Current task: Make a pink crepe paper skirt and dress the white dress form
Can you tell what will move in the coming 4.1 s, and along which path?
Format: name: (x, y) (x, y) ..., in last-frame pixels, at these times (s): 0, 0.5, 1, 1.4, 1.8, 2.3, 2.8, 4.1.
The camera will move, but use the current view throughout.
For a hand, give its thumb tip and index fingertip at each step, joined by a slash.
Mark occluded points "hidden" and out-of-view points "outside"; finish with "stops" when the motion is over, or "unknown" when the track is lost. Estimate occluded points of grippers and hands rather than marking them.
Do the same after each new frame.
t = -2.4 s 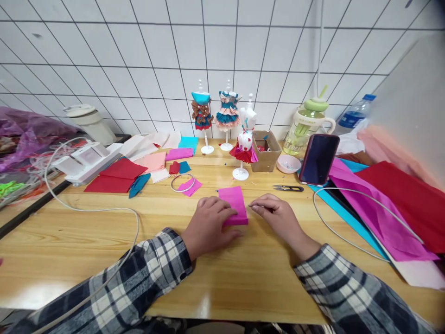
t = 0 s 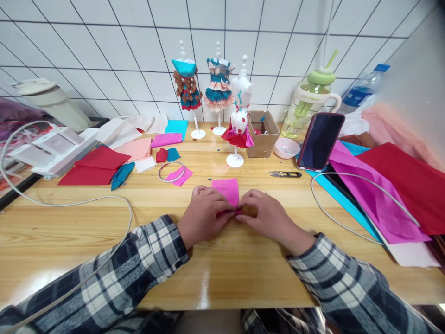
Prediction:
left hand: (236, 213)/(236, 211) (236, 218)/(238, 215) (236, 218)/(236, 215) (235, 220)/(242, 218) (235, 218)/(238, 217) (235, 218)/(238, 218) (235, 217)/(240, 217) (235, 212)/(228, 207)
right hand: (239, 216)/(236, 209) (247, 212)/(236, 210) (249, 211)/(236, 211) (249, 211)/(236, 210) (253, 210)/(237, 209) (256, 206)/(240, 205) (242, 220)/(241, 215) (242, 206)/(242, 209)

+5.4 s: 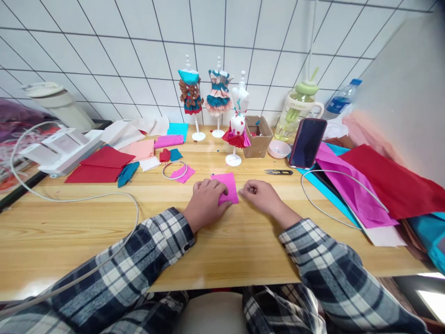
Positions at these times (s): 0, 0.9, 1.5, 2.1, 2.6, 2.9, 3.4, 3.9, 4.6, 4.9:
pink crepe paper sheet: (226, 187) (229, 190) (229, 192) (229, 193) (230, 194) (234, 195) (236, 194) (232, 193) stops
thin white tape roll: (175, 170) (175, 170) (175, 170) (175, 170) (175, 170) (175, 170) (175, 170) (175, 170) (167, 162) (155, 159)
small pink paper scraps: (183, 173) (183, 173) (183, 173) (183, 173) (183, 173) (183, 173) (183, 173) (183, 173) (175, 162) (175, 153)
left hand: (230, 202)/(226, 194) (230, 200)/(228, 200) (229, 202)/(228, 202) (224, 204)/(224, 204) (221, 199)/(221, 200) (230, 203)/(230, 200) (233, 202)/(232, 206) (224, 193)/(225, 190) (171, 168)/(174, 164) (162, 161)/(156, 150)
right hand: (240, 194)/(243, 196) (234, 202)/(233, 194) (236, 202)/(233, 201) (236, 206)/(232, 199) (240, 203)/(237, 200) (241, 204)/(238, 202) (242, 199)/(243, 199) (243, 192)/(245, 194) (250, 183)/(252, 185) (249, 185)/(251, 186)

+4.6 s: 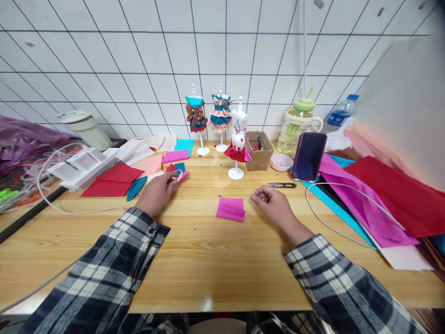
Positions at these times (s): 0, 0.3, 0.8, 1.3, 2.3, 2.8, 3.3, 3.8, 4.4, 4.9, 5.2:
thin white tape roll: (174, 176) (163, 174) (199, 176) (222, 196) (220, 204) (197, 181) (187, 183) stops
small pink paper scraps: (181, 176) (181, 168) (191, 167) stops
small strip of white tape: hidden hidden hidden hidden hidden (246, 197) (229, 209) (228, 207) (229, 207) (228, 205) (230, 209)
left hand: (177, 182)/(180, 178) (169, 176)/(165, 166) (198, 182)/(199, 180) (224, 211)/(230, 203) (223, 211)/(227, 211) (201, 191)/(203, 190) (227, 208)/(227, 210) (227, 210)/(232, 210) (230, 216)/(236, 211) (226, 214)/(234, 210) (229, 216)/(235, 213)
right hand: (253, 197)/(255, 199) (252, 199)/(254, 200) (239, 198)/(239, 186) (231, 205)/(231, 195) (231, 207)/(229, 207) (244, 198)/(243, 200) (232, 209)/(233, 212) (239, 203)/(239, 196) (234, 210)/(233, 209) stops

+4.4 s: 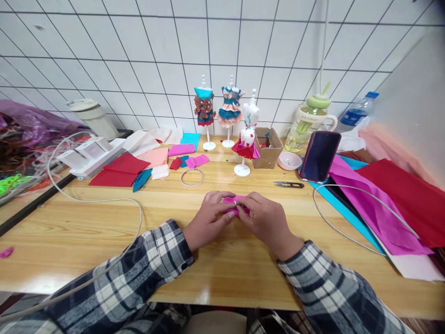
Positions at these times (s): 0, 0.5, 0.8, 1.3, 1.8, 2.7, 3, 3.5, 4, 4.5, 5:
left hand: (235, 213)/(242, 207) (231, 210)/(240, 206) (234, 213)/(241, 210) (232, 209)/(233, 211) (229, 211)/(229, 214) (230, 210)/(233, 211) (230, 210)/(234, 212) (226, 209)/(231, 211) (223, 205)/(229, 206) (229, 206)/(232, 208) (237, 203)/(237, 197)
right hand: (240, 206)/(238, 206) (238, 207)/(235, 205) (240, 208)/(237, 207) (235, 209)/(233, 210) (234, 209)/(231, 210) (236, 209)/(238, 210) (250, 188)/(255, 191) (276, 138)/(270, 135) (243, 189)/(240, 187) (231, 204)/(230, 204) (260, 185)/(253, 182)

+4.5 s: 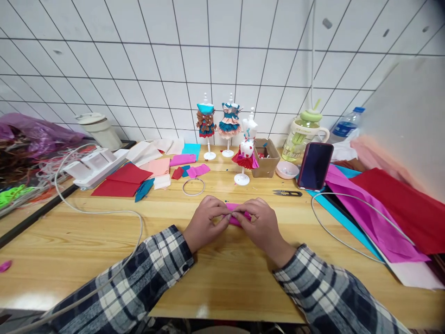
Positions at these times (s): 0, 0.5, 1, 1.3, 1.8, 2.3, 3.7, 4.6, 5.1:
left hand: (231, 215)/(235, 217) (239, 211)/(238, 206) (240, 214)/(239, 212) (234, 230)/(235, 222) (236, 227)/(235, 223) (237, 224)/(236, 224) (236, 225)/(236, 227) (236, 226)/(236, 227) (231, 222)/(230, 221)
right hand: (234, 213)/(232, 213) (261, 194)/(254, 191) (256, 199)/(253, 187) (256, 200)/(251, 194) (248, 209)/(246, 210) (243, 214)/(242, 223) (243, 219)/(244, 229) (243, 227)/(240, 224) (244, 223)/(243, 223)

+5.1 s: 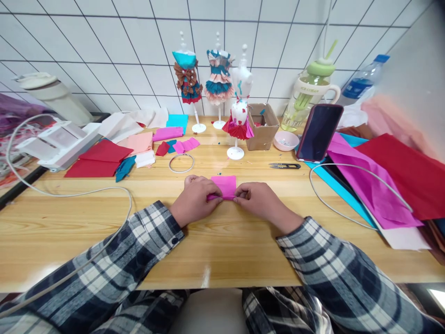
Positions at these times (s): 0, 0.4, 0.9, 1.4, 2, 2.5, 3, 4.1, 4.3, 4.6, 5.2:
pink crepe paper sheet: (223, 187) (221, 187) (222, 186) (221, 187) (224, 187) (225, 184) (228, 181) (229, 183) (225, 185) (225, 202) (223, 203)
left hand: (222, 199)/(220, 198) (222, 198)/(220, 198) (219, 199)/(217, 197) (219, 197)/(218, 197) (218, 197)/(221, 192) (217, 191)/(223, 186) (226, 191)/(227, 195) (228, 188)/(226, 188) (230, 193)/(228, 187) (220, 181)/(221, 179) (224, 193)/(224, 194)
right hand: (236, 199)/(234, 199) (235, 200)/(232, 182) (236, 199)/(233, 193) (233, 196)/(231, 190) (237, 195)/(231, 187) (236, 191)/(233, 192) (236, 191)/(236, 189) (234, 188)/(232, 186) (238, 186)/(236, 185) (237, 193)/(235, 193) (235, 195)/(229, 190)

